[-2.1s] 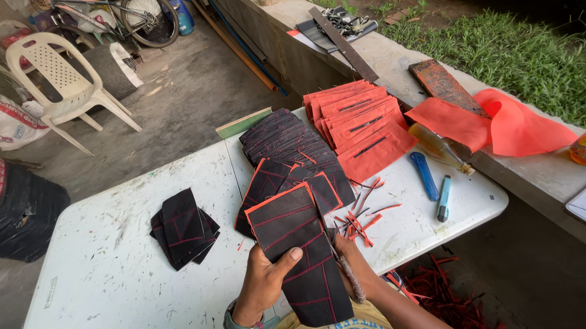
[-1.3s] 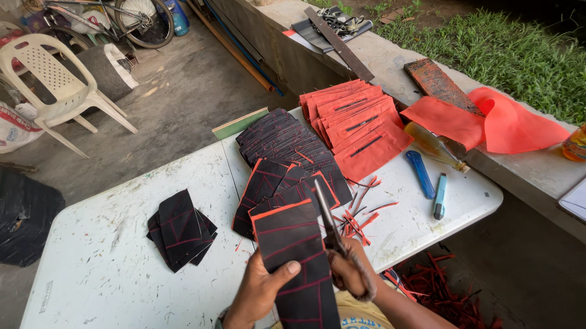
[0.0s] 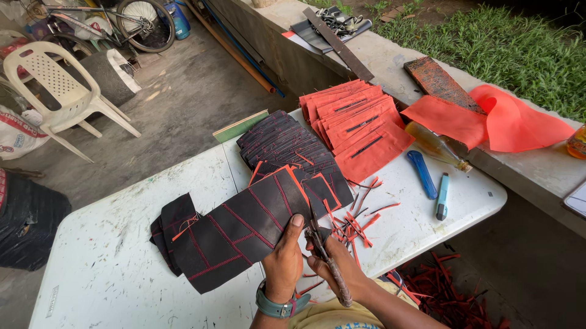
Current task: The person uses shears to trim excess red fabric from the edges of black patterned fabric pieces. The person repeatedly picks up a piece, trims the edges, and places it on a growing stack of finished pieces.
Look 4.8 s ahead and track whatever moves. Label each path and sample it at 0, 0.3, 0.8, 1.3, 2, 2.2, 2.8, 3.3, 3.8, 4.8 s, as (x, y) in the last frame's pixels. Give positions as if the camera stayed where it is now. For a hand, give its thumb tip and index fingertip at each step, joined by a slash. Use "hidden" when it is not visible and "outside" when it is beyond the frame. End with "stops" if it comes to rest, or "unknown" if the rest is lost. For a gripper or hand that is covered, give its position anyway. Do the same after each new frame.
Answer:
large metal shears with wrapped handle: (322, 252) (322, 246) (327, 249) (333, 243) (330, 263) (332, 264) (332, 267) (333, 264) (334, 256) (334, 262)
black stitched fabric piece with red backing: (242, 230) (241, 227) (247, 238) (258, 240) (248, 199) (250, 200) (247, 203) (245, 206) (255, 202) (269, 215)
left hand: (300, 225)/(299, 210) (296, 218)/(288, 200) (291, 228)/(281, 209) (299, 237)/(297, 223) (271, 227)/(275, 201) (271, 228)/(277, 204) (270, 235)/(273, 209) (272, 236)/(273, 211) (265, 227)/(256, 198) (269, 221)/(257, 194)
right hand: (312, 261)/(313, 249) (314, 256)/(323, 262) (315, 256)/(317, 252) (316, 251)/(314, 240) (321, 280)/(310, 264) (325, 283)/(311, 265) (326, 286)/(315, 275) (323, 283)/(322, 273) (325, 273)/(326, 273) (328, 276)/(314, 261)

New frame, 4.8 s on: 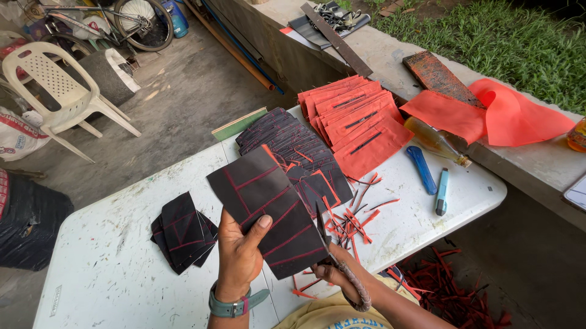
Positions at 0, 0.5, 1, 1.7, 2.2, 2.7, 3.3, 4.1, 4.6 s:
large metal shears with wrapped handle: (333, 258) (335, 258) (337, 256) (333, 248) (334, 241) (336, 243) (334, 237) (337, 241) (376, 231)
black stitched fabric piece with red backing: (267, 212) (274, 223) (276, 223) (291, 233) (295, 241) (294, 244) (300, 249) (301, 252) (251, 226)
left hand: (267, 218)/(256, 191) (276, 226)/(263, 200) (277, 225)/(264, 199) (286, 228)/(273, 200) (291, 232)/(280, 205) (292, 233)/(281, 204) (298, 239)/(288, 210) (298, 240)/(289, 211) (258, 248)/(267, 247)
right hand: (327, 272)/(313, 257) (319, 267)/(323, 265) (317, 260)/(328, 270) (316, 256)/(306, 230) (316, 250)/(305, 224) (320, 251)/(315, 249) (320, 244)/(311, 228) (319, 245)/(322, 252) (373, 237)/(376, 214)

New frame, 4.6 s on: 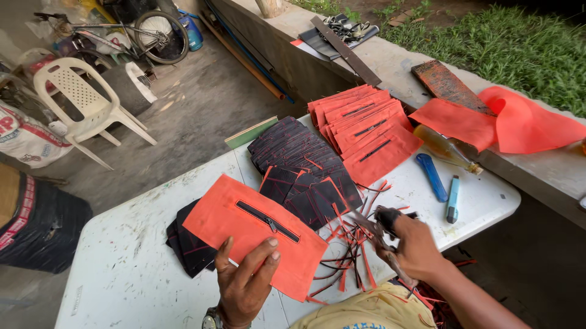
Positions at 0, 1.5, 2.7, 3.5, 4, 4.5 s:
large metal shears with wrapped handle: (380, 239) (381, 222) (388, 221) (394, 219) stops
black stitched fabric piece with red backing: (255, 235) (196, 251) (184, 240) (206, 225) (194, 219) (161, 211)
left hand: (263, 257)/(272, 255) (205, 271)/(187, 253) (219, 232)/(180, 224) (238, 252)/(213, 224) (204, 238)/(193, 219) (149, 219)/(151, 218)
right hand: (377, 245)/(379, 222) (369, 235)/(377, 238) (375, 231)/(379, 236) stops

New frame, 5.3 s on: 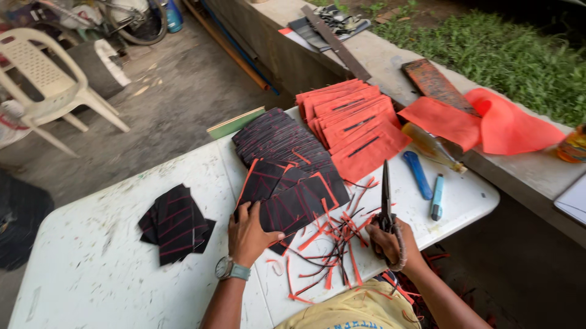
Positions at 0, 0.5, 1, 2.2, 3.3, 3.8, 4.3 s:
large metal shears with wrapped handle: (387, 216) (380, 192) (380, 184) (327, 235) (337, 242) (339, 237) (325, 250)
black stitched fabric piece with red backing: (293, 206) (304, 236) (259, 220) (243, 213) (253, 239) (219, 186) (238, 179)
left hand: (279, 233)/(258, 200) (268, 232)/(270, 219) (312, 215)/(308, 195) (294, 203)/(288, 183) (308, 232)/(312, 222) (263, 209)/(258, 189) (260, 212)/(262, 195)
right hand: (368, 226)/(374, 231) (353, 216)/(355, 197) (350, 215)/(358, 205) (318, 246)/(326, 252) (322, 245)/(323, 247) (320, 251)/(328, 260) (318, 268)/(310, 249)

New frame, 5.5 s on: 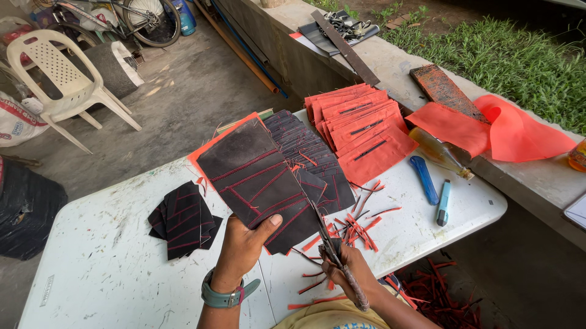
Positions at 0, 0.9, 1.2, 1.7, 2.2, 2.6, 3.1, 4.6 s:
large metal shears with wrapped handle: (333, 254) (335, 259) (335, 259) (338, 259) (339, 252) (341, 247) (346, 250) (357, 204)
black stitched fabric piece with red backing: (257, 183) (272, 202) (273, 203) (284, 217) (294, 224) (307, 240) (312, 255) (281, 231)
left hand: (279, 218)/(282, 203) (278, 218)/(280, 202) (278, 217)/(279, 200) (289, 229)/(290, 210) (300, 236)/(300, 214) (298, 226)/(292, 203) (303, 239)/(300, 217) (320, 236)/(319, 217)
right hand: (328, 269)/(328, 263) (328, 275)/(326, 267) (323, 268)/(326, 273) (328, 272)/(325, 271) (323, 260)/(323, 265) (321, 256)/(312, 251) (323, 255)/(320, 237) (325, 229)/(321, 229)

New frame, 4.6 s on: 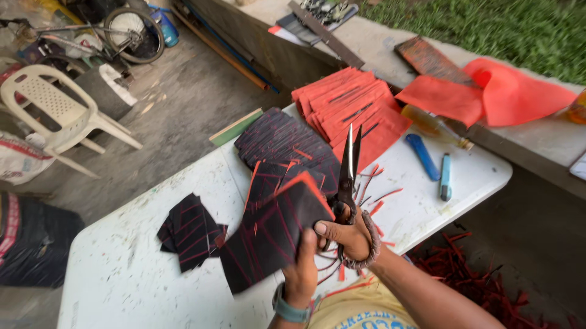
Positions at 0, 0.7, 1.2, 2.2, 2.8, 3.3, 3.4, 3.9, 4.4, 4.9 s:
large metal shears with wrapped handle: (347, 196) (320, 234) (321, 233) (328, 232) (334, 233) (328, 245) (325, 247) (325, 250) (328, 250) (330, 250)
black stitched fabric piece with red backing: (275, 234) (234, 232) (237, 225) (246, 235) (257, 240) (225, 197) (219, 194) (231, 200) (240, 202) (249, 205)
left hand: (313, 233)/(310, 214) (281, 212)/(278, 195) (285, 210)/(278, 195) (293, 220)/(290, 206) (303, 229)/(300, 216) (253, 227)/(250, 203) (248, 222)/(245, 197) (261, 228)/(262, 211) (270, 228)/(272, 214) (263, 223)/(260, 204)
right hand: (318, 225)/(315, 225) (313, 250)/(317, 248) (312, 247)/(319, 251) (318, 247)/(318, 240) (321, 242)/(321, 245) (324, 265)/(313, 253) (322, 243)/(311, 253) (316, 266)/(311, 260) (326, 267)/(319, 255) (326, 265)/(328, 269)

